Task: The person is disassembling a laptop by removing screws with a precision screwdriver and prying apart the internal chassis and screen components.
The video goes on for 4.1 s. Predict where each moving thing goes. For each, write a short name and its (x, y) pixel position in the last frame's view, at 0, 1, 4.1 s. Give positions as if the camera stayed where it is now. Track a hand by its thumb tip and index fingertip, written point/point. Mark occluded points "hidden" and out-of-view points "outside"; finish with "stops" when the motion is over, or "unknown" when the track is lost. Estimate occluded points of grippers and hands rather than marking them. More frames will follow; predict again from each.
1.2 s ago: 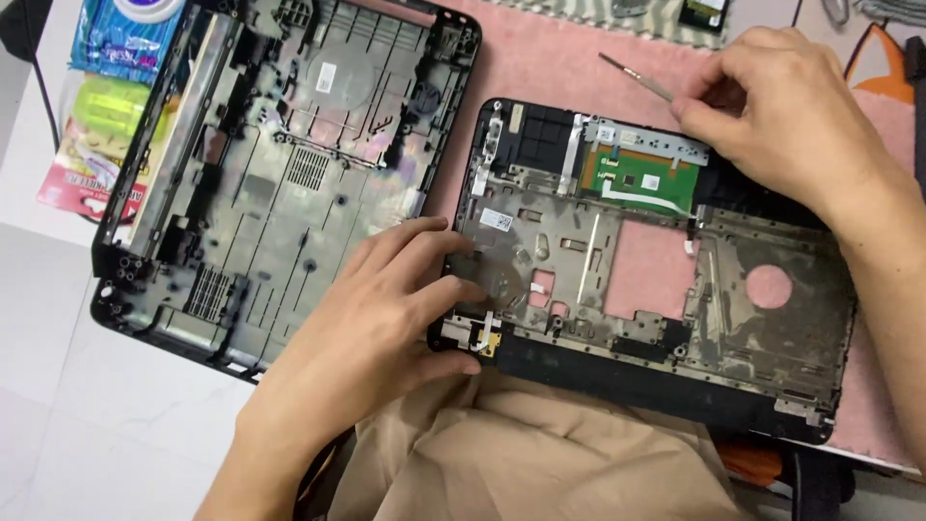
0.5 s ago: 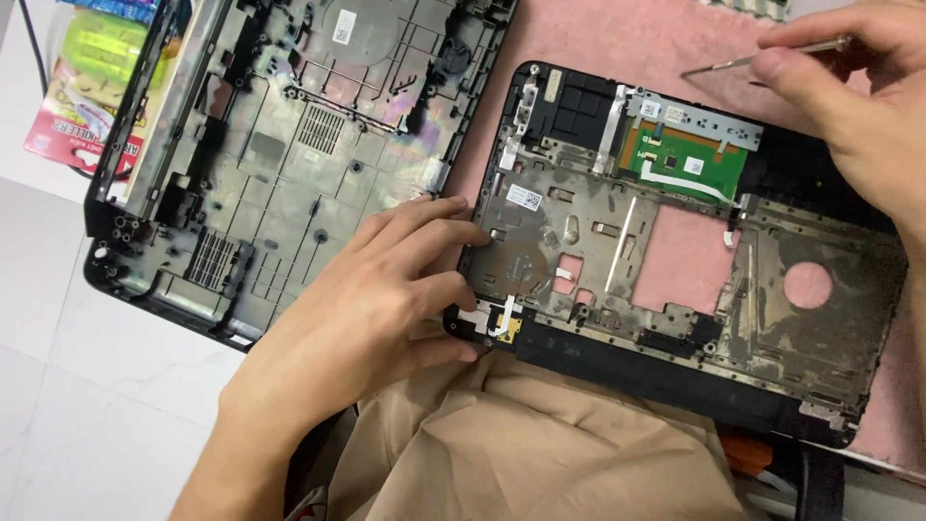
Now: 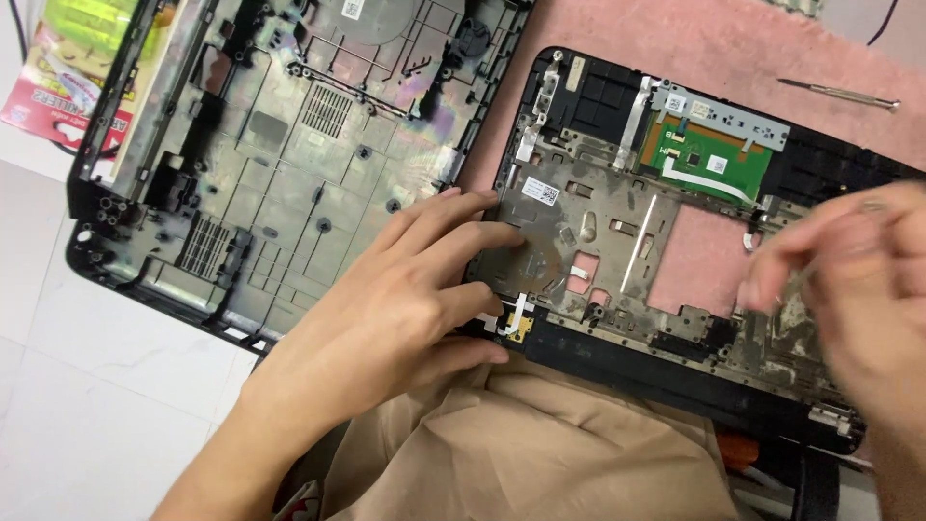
silver precision screwdriver: (854, 224) (610, 268) outside
left hand: (495, 363)/(478, 320) (521, 331)/(483, 316) (396, 256)/(390, 227)
right hand: (867, 222)/(799, 230) (598, 284)/(586, 280) (866, 89)/(880, 153)

